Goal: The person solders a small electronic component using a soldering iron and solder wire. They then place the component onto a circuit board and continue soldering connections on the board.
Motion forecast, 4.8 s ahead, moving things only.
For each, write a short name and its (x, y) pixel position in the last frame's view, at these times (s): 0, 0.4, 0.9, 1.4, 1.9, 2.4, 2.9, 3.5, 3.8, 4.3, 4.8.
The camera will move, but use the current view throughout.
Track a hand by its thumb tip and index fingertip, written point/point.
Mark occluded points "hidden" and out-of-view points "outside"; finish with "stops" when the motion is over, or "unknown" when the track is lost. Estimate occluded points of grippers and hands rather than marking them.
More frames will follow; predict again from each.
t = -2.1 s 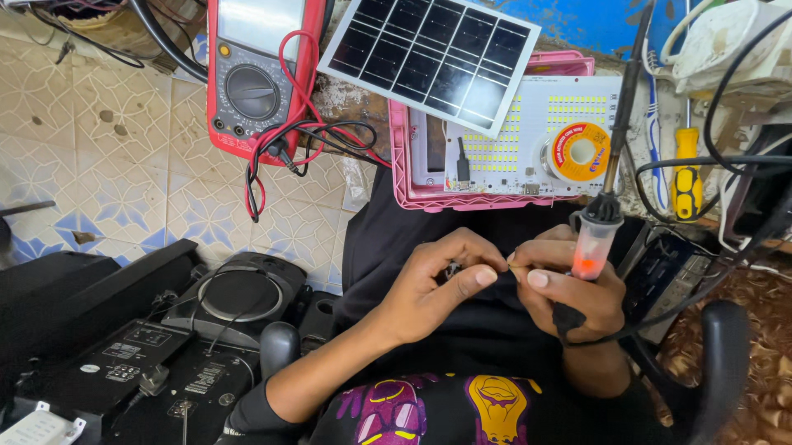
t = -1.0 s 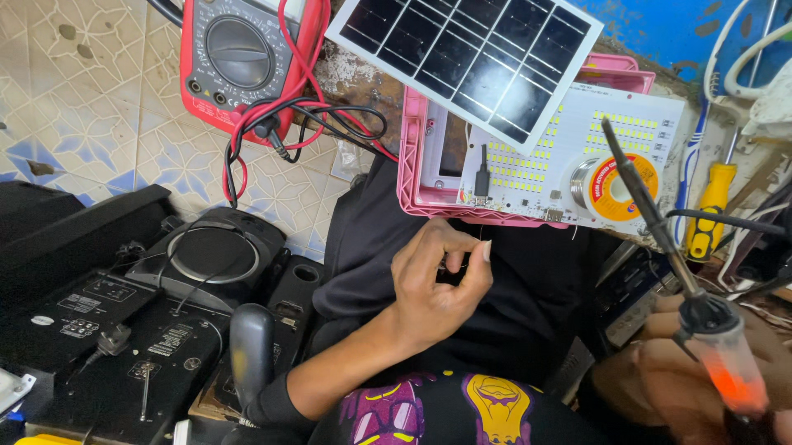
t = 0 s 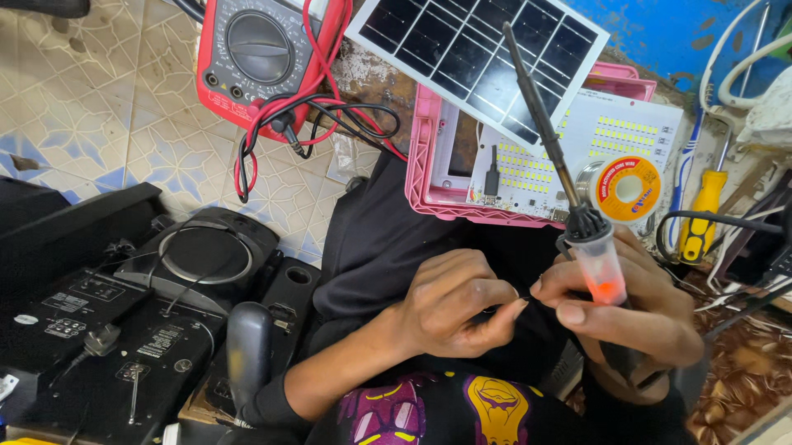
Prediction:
soldering iron with clear handle: (587, 227) (676, 242) (711, 278) (706, 306) (662, 290) (655, 291) (633, 279) (629, 279) (626, 277) (629, 284) (619, 288)
small component with thin wire lead: (525, 298) (498, 265) (488, 235) (492, 232) (490, 230) stops
left hand: (523, 299)/(509, 296) (497, 272)/(485, 279) (492, 239)/(476, 264) (496, 236)/(485, 256) (494, 236)/(483, 257) (491, 234)/(479, 255) stops
right hand: (564, 319)/(564, 301) (626, 361)/(646, 351) (757, 417)/(728, 355) (753, 415)/(736, 345) (756, 433)/(733, 359) (772, 391)/(723, 331) (755, 374)/(729, 326) (748, 370)/(728, 327) (743, 364)/(722, 329) (744, 388)/(721, 341) (728, 397)/(706, 349)

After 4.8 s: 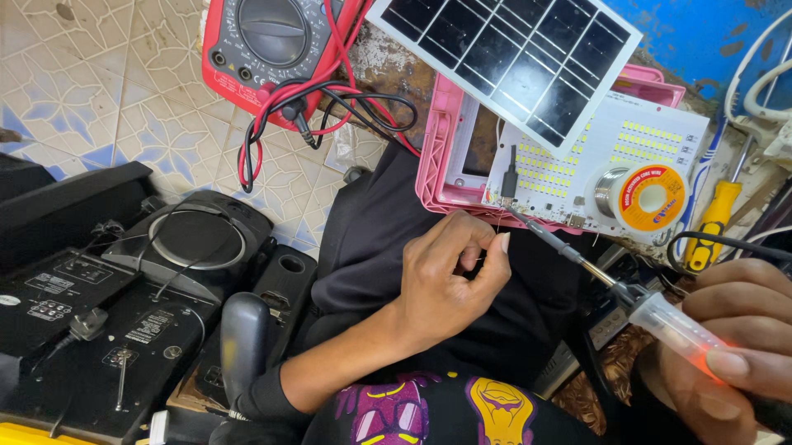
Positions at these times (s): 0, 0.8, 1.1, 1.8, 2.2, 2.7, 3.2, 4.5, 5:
soldering iron with clear handle: (629, 297) (628, 297) (632, 298) (633, 298) (633, 298) (631, 297) (628, 296) (629, 297) (646, 302)
right hand: (737, 412)/(714, 362) (737, 414)/(720, 365) (740, 422)/(724, 364) (748, 423)/(727, 364) (743, 422)/(724, 364) (744, 419)/(722, 365) (737, 427)/(720, 363) (738, 421)/(722, 366) (759, 442)/(739, 366)

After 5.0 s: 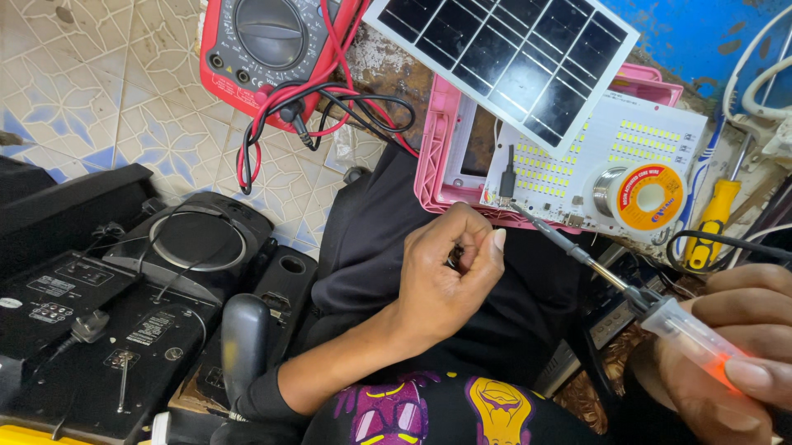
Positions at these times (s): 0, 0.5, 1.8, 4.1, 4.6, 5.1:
soldering iron with clear handle: (643, 300) (682, 286) (575, 187) hidden hidden hidden
left hand: (500, 235)/(483, 257) (502, 238)/(485, 259) (500, 236)/(484, 256) (499, 260)/(493, 255) (504, 270)/(492, 268) (492, 261)/(492, 255)
right hand: (757, 440)/(736, 364) (718, 381)/(641, 323) (534, 253)/(536, 248) unknown

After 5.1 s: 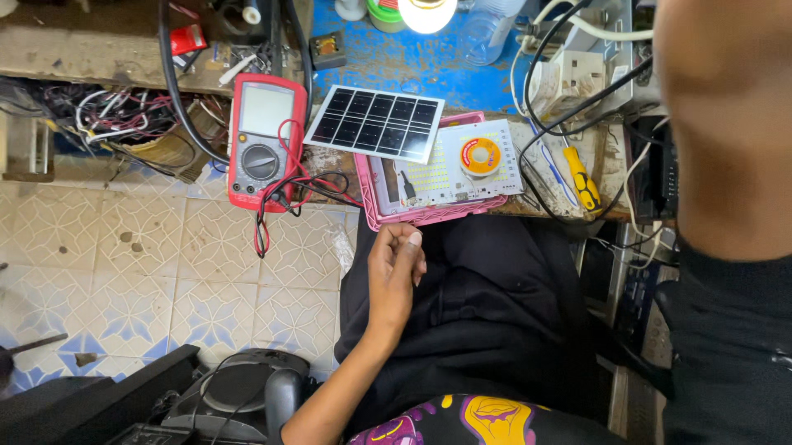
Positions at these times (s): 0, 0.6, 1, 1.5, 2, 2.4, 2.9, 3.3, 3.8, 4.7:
metal tweezers: (537, 179) (537, 179) (524, 198) (526, 197) (543, 219) (468, 210) (414, 210) stops
left hand: (415, 236)/(419, 237) (410, 231)/(415, 231) (409, 226)/(413, 225) (408, 224)/(413, 222) (403, 216)/(406, 224) (402, 215)/(402, 230) (398, 217)/(401, 224) (399, 216)/(402, 225) (397, 216)/(403, 222) (399, 216)/(406, 218)

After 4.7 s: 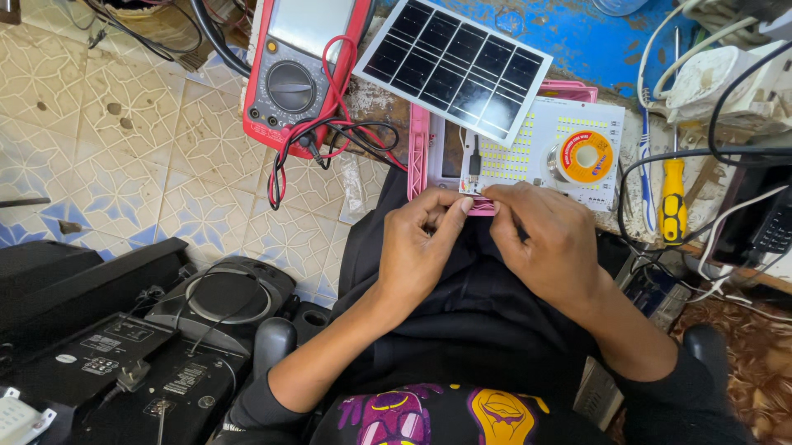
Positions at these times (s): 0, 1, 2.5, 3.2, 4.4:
small component with thin wire lead: (473, 198) (470, 198) (462, 208) (464, 212) (533, 236)
metal tweezers: (485, 199) (483, 200) (481, 198) (527, 195) (641, 184)
left hand: (464, 203)/(471, 207) (461, 204)/(473, 202) (462, 216)/(475, 194) (460, 217)/(475, 207) (522, 244)/(531, 240)
right hand: (500, 197)/(482, 194) (498, 197)/(481, 194) (499, 194)/(481, 195) (539, 200)/(522, 176) (600, 203)/(613, 210)

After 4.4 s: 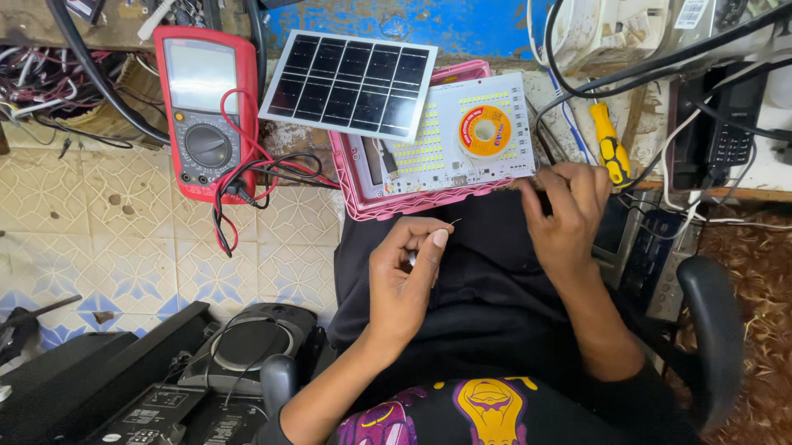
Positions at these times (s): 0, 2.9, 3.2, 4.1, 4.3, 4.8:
soldering iron with clear handle: hidden (666, 276) (652, 265) (592, 216) (590, 213) (586, 212)
small component with thin wire lead: (452, 224) (456, 215) (458, 212) (459, 205) stops
left hand: (443, 234)/(452, 228) (451, 222)/(452, 232) (450, 220)/(452, 230) (450, 214)/(454, 215) stops
right hand: (524, 172)/(537, 176) (708, 306)/(740, 316) (751, 321)/(752, 297) (672, 210)/(653, 216) (670, 207)/(654, 215) (666, 205)/(658, 214)

